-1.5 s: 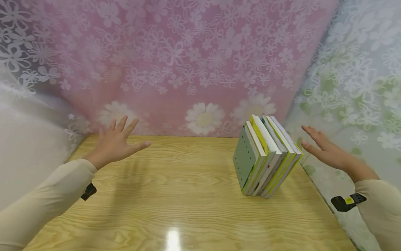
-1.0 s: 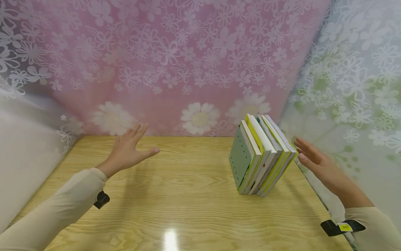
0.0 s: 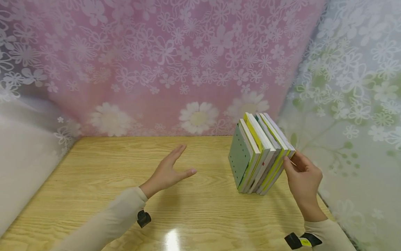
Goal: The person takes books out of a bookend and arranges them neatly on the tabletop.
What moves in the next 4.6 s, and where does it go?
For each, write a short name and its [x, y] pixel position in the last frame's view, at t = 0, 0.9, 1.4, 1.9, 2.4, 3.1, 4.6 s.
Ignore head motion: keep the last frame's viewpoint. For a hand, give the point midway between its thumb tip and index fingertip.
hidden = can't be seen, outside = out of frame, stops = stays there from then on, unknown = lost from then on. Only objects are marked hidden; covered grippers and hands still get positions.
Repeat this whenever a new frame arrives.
yellow book with horse and riders on the cover: [279, 153] [280, 159] [282, 162] [285, 170] [290, 180] [312, 197] [254, 195]
right hand: [291, 153] [293, 162] [285, 169] [288, 176] [299, 186] [342, 202] [279, 188]

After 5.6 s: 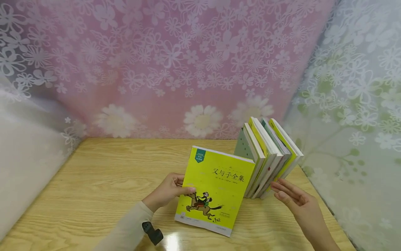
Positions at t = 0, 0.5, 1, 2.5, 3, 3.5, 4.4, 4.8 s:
yellow book with horse and riders on the cover: [214, 190] [182, 182] [146, 174] [99, 172] stops
yellow book with two figures and a chest on the cover: [285, 156] [285, 156] [285, 156] [284, 156] [290, 163] [288, 163] [290, 169] [292, 170]
left hand: [202, 185] [172, 176] [137, 170] [90, 168] [90, 167] [92, 170] [104, 168] [116, 162]
right hand: [283, 184] [300, 174] [295, 170] [294, 167] [299, 174] [290, 173] [286, 180] [288, 180]

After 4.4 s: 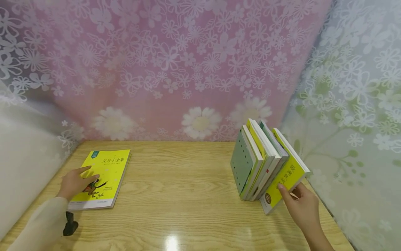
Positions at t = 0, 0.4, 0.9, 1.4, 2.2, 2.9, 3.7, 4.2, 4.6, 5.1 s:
yellow book with two figures and a chest on the cover: [287, 172] [289, 173] [292, 180] [300, 188] [310, 202] [317, 212] [269, 194] [245, 186] [228, 184] [220, 185]
left hand: [101, 171] [114, 165] [133, 160] [154, 159] [181, 161] [198, 167] [219, 167] [218, 169] [211, 174] [206, 178]
right hand: [284, 182] [286, 182] [295, 190] [311, 195] [331, 209] [337, 217] [288, 198] [262, 186] [246, 182] [238, 180]

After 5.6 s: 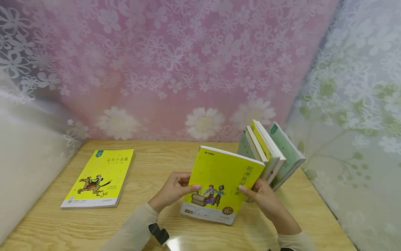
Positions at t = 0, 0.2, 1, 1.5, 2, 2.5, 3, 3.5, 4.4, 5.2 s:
yellow book with two figures and a chest on the cover: [221, 185] [221, 184] [197, 182] [168, 177] [132, 174] [102, 167] [102, 171] [102, 174] stops
left hand: [207, 181] [206, 181] [184, 180] [157, 175] [121, 172] [92, 161] unknown
right hand: [240, 181] [240, 182] [281, 189] [299, 181] [293, 174] [292, 173] [291, 172] [290, 173] [290, 173] [293, 176]

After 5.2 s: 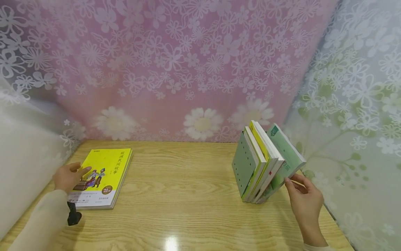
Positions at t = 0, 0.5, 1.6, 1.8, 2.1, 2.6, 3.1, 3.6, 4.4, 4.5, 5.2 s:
light green book with cat illustration: [286, 162] [286, 168] [287, 174] [287, 174] [289, 178] [295, 188] [304, 199] [315, 204] [304, 206] [295, 203] [243, 190]
left hand: [90, 165] [107, 157] [150, 158] [159, 159] [174, 163] [193, 168] [212, 171] [232, 177] [242, 183] [241, 183] [227, 186]
right hand: [291, 177] [292, 177] [290, 180] [292, 180] [295, 184] [309, 193] [328, 196] [346, 202] [334, 200] [323, 196] [268, 179]

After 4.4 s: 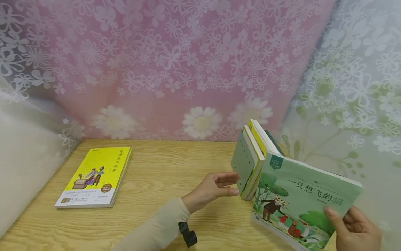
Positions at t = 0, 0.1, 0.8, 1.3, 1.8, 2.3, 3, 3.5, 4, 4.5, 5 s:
light green book with cat illustration: [303, 204] [293, 200] [242, 188] [228, 187] [215, 189] [197, 185] [172, 182] [144, 175] [117, 169] [96, 164] [94, 170]
left hand: [241, 181] [240, 181] [226, 184] [215, 186] [204, 187] [187, 185] [165, 183] [136, 179] [107, 169] [88, 162] [92, 167]
right hand: [332, 197] [321, 194] [267, 177] [252, 175] [242, 178] [252, 182] [285, 181] [278, 175] [275, 173] stops

